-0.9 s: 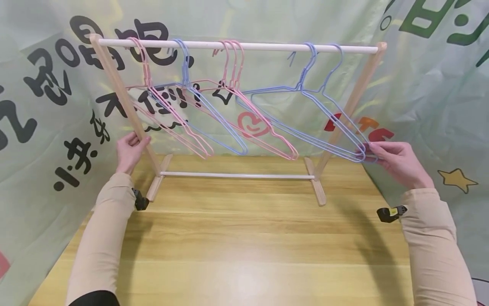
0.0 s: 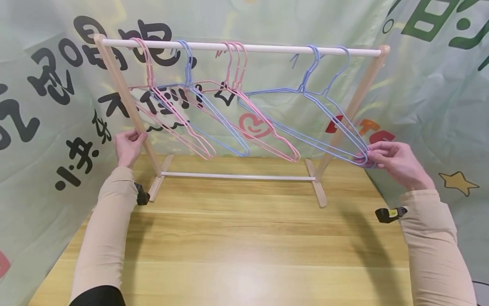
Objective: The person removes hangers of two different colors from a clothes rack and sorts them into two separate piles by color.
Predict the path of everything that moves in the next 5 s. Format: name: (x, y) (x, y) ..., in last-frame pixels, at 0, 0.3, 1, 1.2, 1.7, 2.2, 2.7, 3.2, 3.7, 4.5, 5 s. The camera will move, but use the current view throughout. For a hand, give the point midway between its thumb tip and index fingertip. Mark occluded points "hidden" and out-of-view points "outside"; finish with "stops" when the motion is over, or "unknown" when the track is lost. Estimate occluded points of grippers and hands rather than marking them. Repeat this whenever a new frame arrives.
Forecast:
blue wire hanger: (322, 112) (323, 108) (323, 103) (324, 101) (330, 103) (348, 116) (376, 135) (396, 147) (401, 152) (364, 175) (355, 185)
right hand: (370, 154) (370, 154) (361, 156) (360, 157) (355, 162) (363, 180) (372, 198) (384, 208) (392, 213) (383, 222) (381, 230)

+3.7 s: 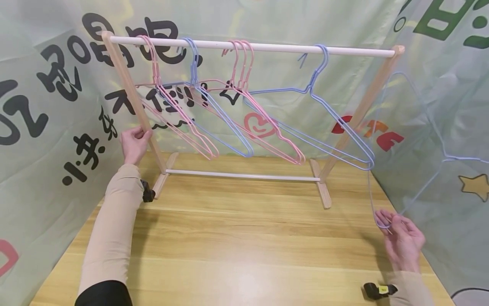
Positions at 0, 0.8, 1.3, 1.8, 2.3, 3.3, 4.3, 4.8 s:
blue wire hanger: (411, 155) (371, 178) (362, 188) (358, 195) (357, 208) stops
blue wire hanger: (312, 114) (312, 114) (312, 114) (312, 114) (312, 114) (310, 114) (328, 113) (329, 112)
right hand: (400, 217) (389, 226) (387, 234) (385, 239) (385, 232) (360, 141) (394, 130) (396, 135)

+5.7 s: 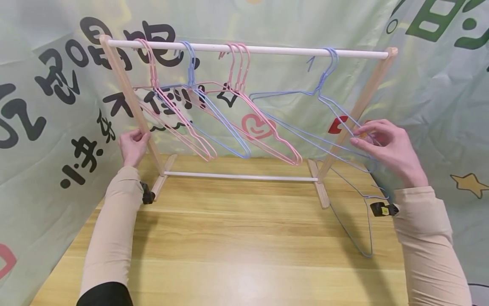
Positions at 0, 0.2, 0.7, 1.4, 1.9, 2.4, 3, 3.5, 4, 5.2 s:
blue wire hanger: (319, 116) (318, 115) (318, 116) (313, 116) (315, 115) (325, 113) (335, 104) (340, 101) (349, 106) (396, 154)
right hand: (360, 138) (357, 140) (359, 136) (351, 134) (359, 132) (368, 137) (374, 137) (377, 135) (382, 143) (403, 204)

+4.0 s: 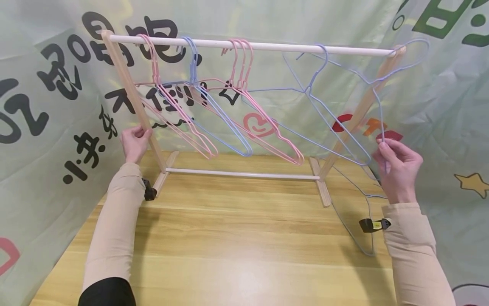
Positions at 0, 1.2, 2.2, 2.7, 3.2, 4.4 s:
blue wire hanger: (353, 104) (400, 153) (368, 184) (363, 194) (354, 205) (354, 205)
right hand: (387, 142) (406, 204) (391, 215) (387, 221) (380, 213) (354, 161)

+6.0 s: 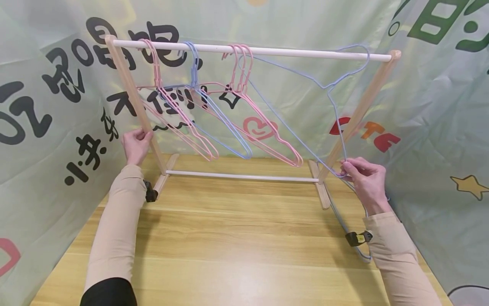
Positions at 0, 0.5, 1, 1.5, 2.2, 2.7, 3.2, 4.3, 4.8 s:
blue wire hanger: (313, 105) (320, 119) (343, 130) (374, 138) (399, 146) (391, 165) (375, 176) (359, 196) (354, 204)
right hand: (348, 163) (355, 178) (364, 197) (375, 206) (385, 215) (390, 217) (392, 226) (386, 241) (366, 215)

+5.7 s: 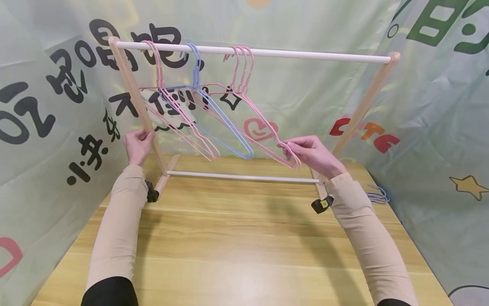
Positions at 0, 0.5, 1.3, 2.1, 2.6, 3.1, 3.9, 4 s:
pink wire hanger: (251, 116) (249, 117) (257, 116) (264, 111) (268, 110) (269, 117) (274, 140) (274, 144)
right hand: (288, 146) (284, 142) (295, 142) (302, 148) (303, 148) (304, 156) (307, 176) (306, 179)

